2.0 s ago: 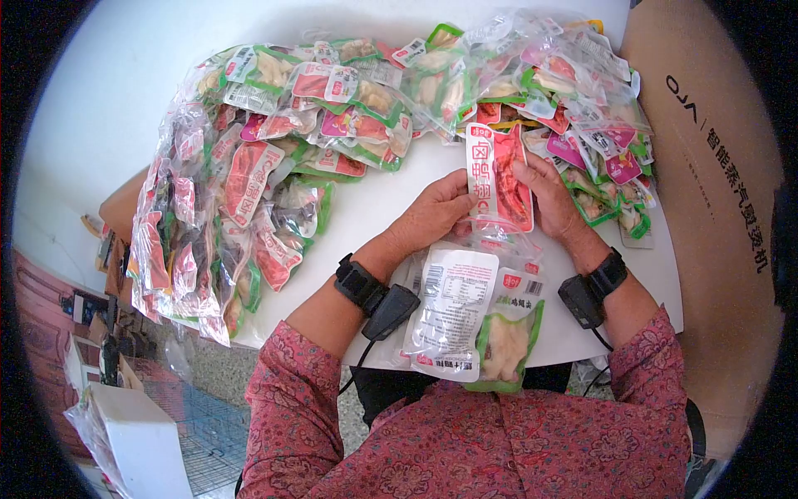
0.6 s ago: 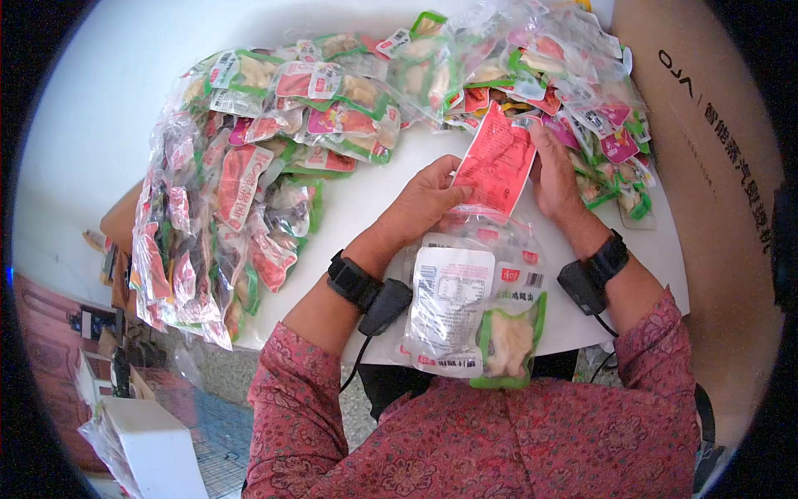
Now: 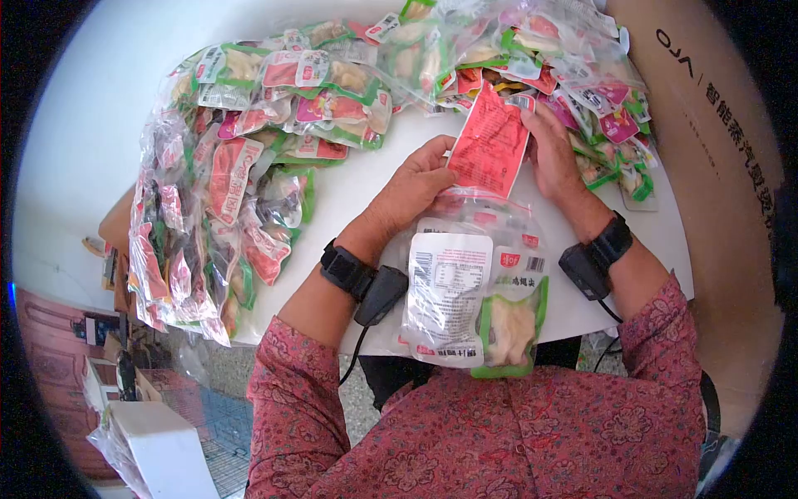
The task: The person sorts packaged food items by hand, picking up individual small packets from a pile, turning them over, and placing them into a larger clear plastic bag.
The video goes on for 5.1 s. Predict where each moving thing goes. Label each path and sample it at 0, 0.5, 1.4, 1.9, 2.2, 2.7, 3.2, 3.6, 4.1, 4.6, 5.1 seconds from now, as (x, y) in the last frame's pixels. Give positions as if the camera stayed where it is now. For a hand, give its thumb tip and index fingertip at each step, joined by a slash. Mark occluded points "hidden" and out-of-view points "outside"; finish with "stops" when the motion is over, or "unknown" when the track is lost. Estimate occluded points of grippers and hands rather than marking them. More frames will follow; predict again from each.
red and white duck wing packet: (490, 142) (491, 146) (469, 181) (455, 202) (461, 223) hidden hidden hidden hidden hidden hidden
clear plastic zip bag with food packets: (474, 284) (474, 284) (469, 269) (462, 265) (467, 274) (480, 265) (476, 265) stops
small green and white chicken feet packet: hidden hidden hidden hidden hidden hidden (509, 109) (500, 110) (497, 106) (477, 97) (423, 112)
left hand: (461, 174)/(473, 153) (463, 175)/(472, 158) (449, 147)/(449, 154) (447, 126)/(446, 139) (453, 133)/(453, 146) (455, 148)/(456, 160) (460, 152)/(462, 158) (466, 159)/(471, 157) (451, 146)/(473, 165) (435, 130)/(465, 155) (416, 118)/(431, 123)
right hand: (525, 111)/(509, 105) (523, 110)/(514, 100) (492, 146)/(479, 143) (476, 180)/(461, 184) (473, 212)/(458, 222) (509, 135)/(506, 124) (554, 123)/(548, 97) (516, 130)/(506, 114) (514, 117)/(501, 101) (511, 83)/(513, 85) (461, 149)/(445, 142)

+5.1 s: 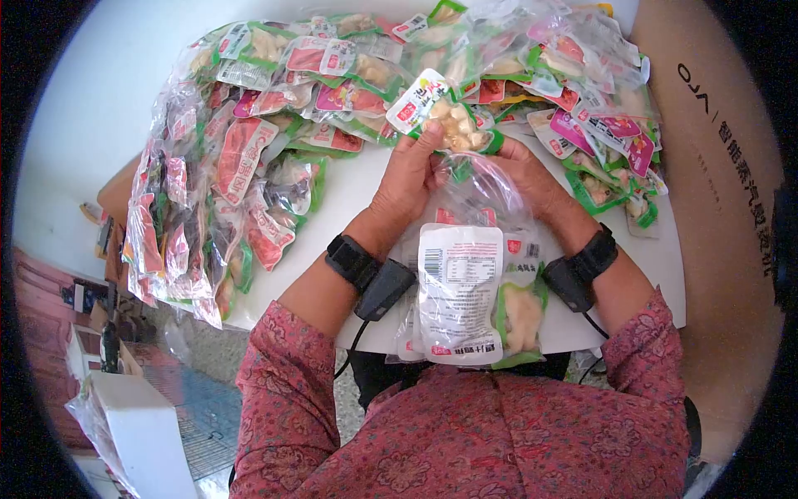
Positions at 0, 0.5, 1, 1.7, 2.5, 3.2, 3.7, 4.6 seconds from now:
small green and white chicken feet packet: (444, 116) (472, 121) (466, 120) (463, 116) (456, 114) (451, 110) stops
left hand: (439, 121)/(451, 128) (466, 144)/(469, 130) (465, 157)/(469, 137) (450, 135)/(463, 136) (447, 132)/(458, 133) (442, 128)/(452, 129) (445, 128)/(454, 133) (448, 134)/(456, 137)
right hand: (478, 156)/(463, 148) (492, 136)/(485, 132) (501, 128)/(487, 121) (498, 132)/(487, 121) (488, 135)/(483, 119) stops

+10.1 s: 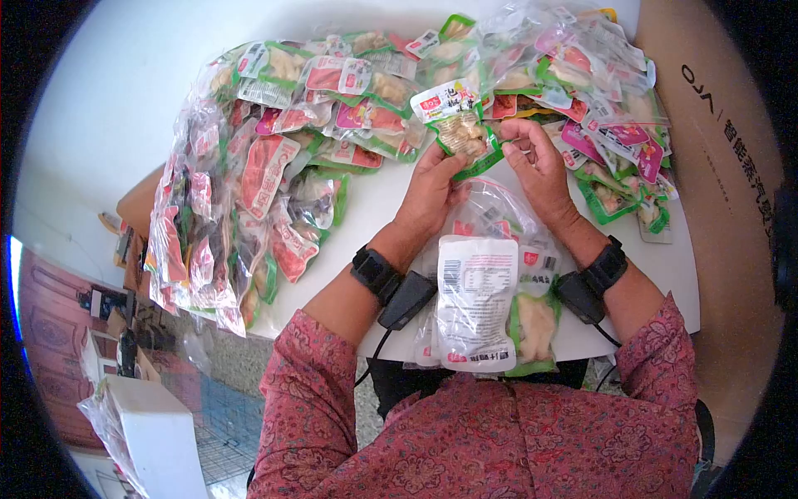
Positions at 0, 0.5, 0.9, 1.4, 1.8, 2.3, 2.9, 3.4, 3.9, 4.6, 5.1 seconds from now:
small green and white chicken feet packet: (458, 127) (461, 129) (463, 128) (465, 128) (466, 130) (465, 130) (486, 141) (502, 154) (504, 157) (496, 151) (492, 150)
left hand: (464, 153)/(470, 138) (467, 153)/(473, 142) (467, 154)/(474, 143) (468, 156)/(477, 144) (467, 165)/(476, 140) (467, 155)/(474, 138) (474, 171)/(486, 150) (488, 185)/(498, 157) (488, 189)/(500, 158) (485, 182)/(495, 153) (483, 181)/(490, 148)
right hand: (506, 149)/(507, 128) (500, 154)/(497, 147) (501, 155)/(498, 151) (502, 153)/(499, 152) (502, 154)/(499, 152) (499, 157)/(498, 156) (511, 141)/(510, 125) (526, 126)/(515, 131) (531, 125)/(516, 132) (512, 142)/(500, 126) (505, 150)/(496, 136)

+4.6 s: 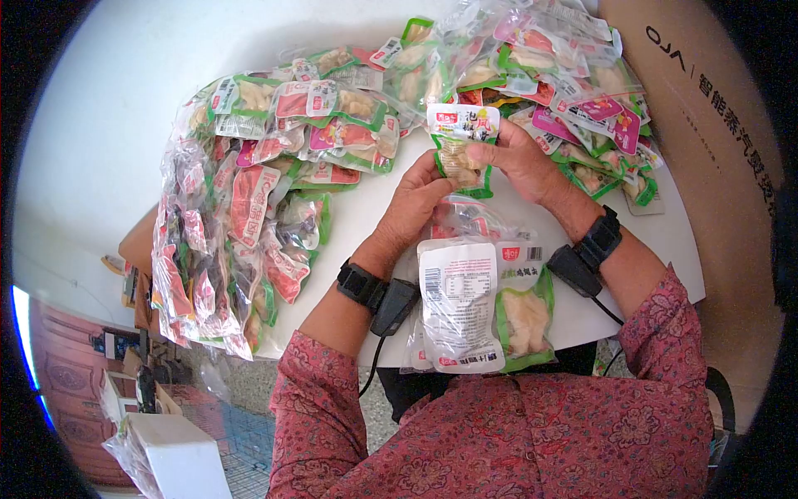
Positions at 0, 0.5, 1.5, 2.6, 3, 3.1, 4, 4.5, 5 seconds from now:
small green and white chicken feet packet: (463, 150) (459, 149) (469, 156) (466, 152) (465, 152) (466, 152) (475, 157) (462, 146) (459, 174)
left hand: (457, 182)/(463, 152) (455, 182)/(458, 147) (463, 191)/(466, 151) (456, 186)/(465, 150) (451, 187)/(461, 154) (452, 188)/(461, 155) (458, 194)/(469, 162) (451, 186)/(462, 159) (445, 178)/(474, 175)
right hand: (475, 139)/(463, 124) (470, 147)/(462, 135) (480, 128)/(473, 140) (489, 120)/(477, 128) (482, 127)/(471, 128) (481, 128)/(472, 128) (475, 139)/(474, 135) (484, 124)/(475, 118) (478, 136)/(465, 128)

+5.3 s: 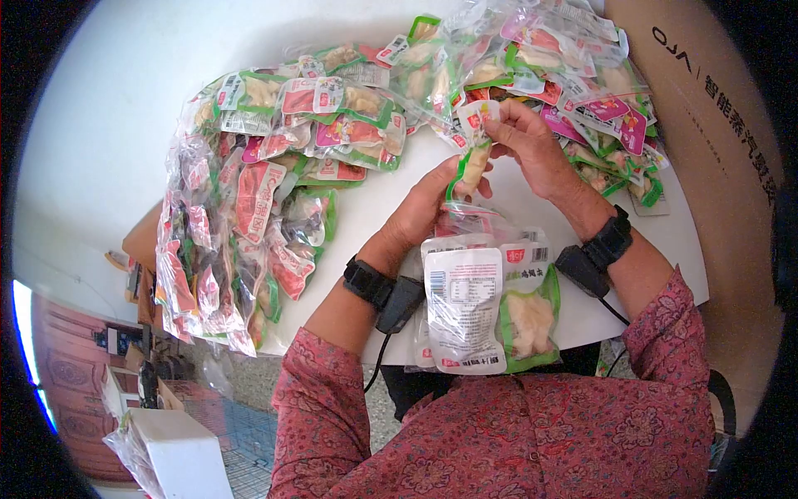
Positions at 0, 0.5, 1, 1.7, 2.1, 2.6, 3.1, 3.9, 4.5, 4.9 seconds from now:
clear plastic zip bag with food packets: (484, 289) (484, 289) (484, 289) (490, 267) (491, 290) (495, 296) (475, 262) (474, 261) (478, 260) (482, 271)
small green and white chicken feet packet: (471, 152) (477, 144) (486, 137) (457, 174) (465, 268) (480, 296) (469, 274) (481, 272) (486, 269) (490, 282)
red and white duck wing packet: (479, 95) (479, 95) (479, 95) (479, 95) (479, 95) (479, 95) (479, 95) (473, 102) (507, 122) (482, 127)
left hand: (455, 157)/(485, 169) (482, 184)/(488, 159) (447, 157)/(454, 142) (483, 132)/(473, 138) (501, 127)/(492, 140) (531, 121)/(525, 141) (459, 132)/(454, 148) (432, 151)/(449, 154) (446, 165)/(453, 161) (442, 156)/(468, 163)
right hand: (486, 122)/(483, 125) (494, 114)/(497, 119) (503, 111)/(493, 112) (482, 126)/(472, 129) (494, 223)/(473, 212) (501, 248)/(481, 244) (464, 176)/(456, 179) (488, 116)/(479, 102) (538, 101)/(528, 110) (536, 76)/(530, 93)

